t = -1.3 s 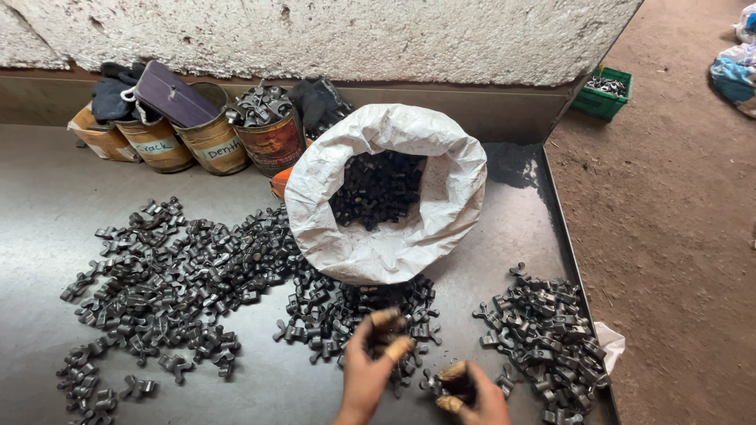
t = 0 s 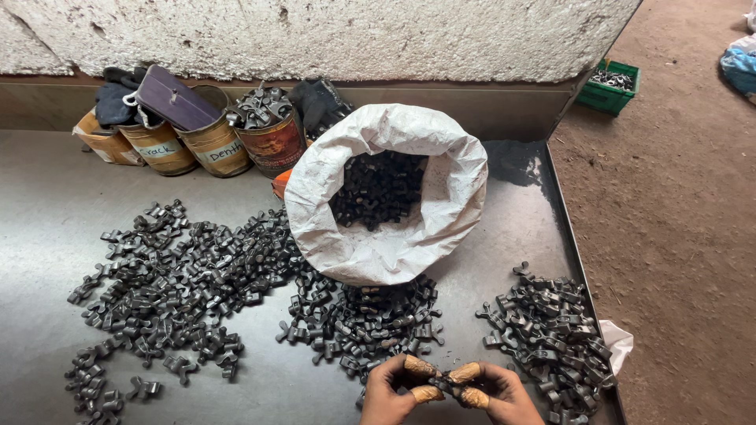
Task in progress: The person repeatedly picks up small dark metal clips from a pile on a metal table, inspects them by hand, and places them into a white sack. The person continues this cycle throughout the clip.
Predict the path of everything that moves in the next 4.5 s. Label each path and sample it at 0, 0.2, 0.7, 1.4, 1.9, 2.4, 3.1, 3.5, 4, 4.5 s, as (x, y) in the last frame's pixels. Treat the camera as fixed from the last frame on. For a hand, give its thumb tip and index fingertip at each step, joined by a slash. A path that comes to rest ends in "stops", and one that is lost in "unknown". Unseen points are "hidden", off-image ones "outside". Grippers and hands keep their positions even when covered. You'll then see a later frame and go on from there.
small dark metal clips: (442, 382) (445, 384) (448, 378) (441, 380) (396, 336) hidden hidden hidden hidden hidden
small dark metal clips: hidden hidden hidden hidden hidden (413, 363) (456, 377) (452, 382) (452, 400) (388, 327)
left hand: (437, 391)/(432, 373) (439, 396)/(431, 378) (442, 394)/(431, 380) (443, 389)/(428, 373) (407, 348)/(393, 320) (413, 392)/(401, 352) (450, 391)/(440, 365) (453, 399)/(437, 371) (448, 407)/(437, 389) (401, 335)/(394, 314)
right hand: (467, 393)/(458, 375) (470, 389)/(465, 368) (469, 383)/(460, 358) (457, 379)/(444, 368) (435, 348)/(423, 323) (454, 377)/(448, 350) (478, 376)/(472, 357) (473, 374)/(462, 355) (458, 387)/(450, 387) (424, 374)/(439, 343)

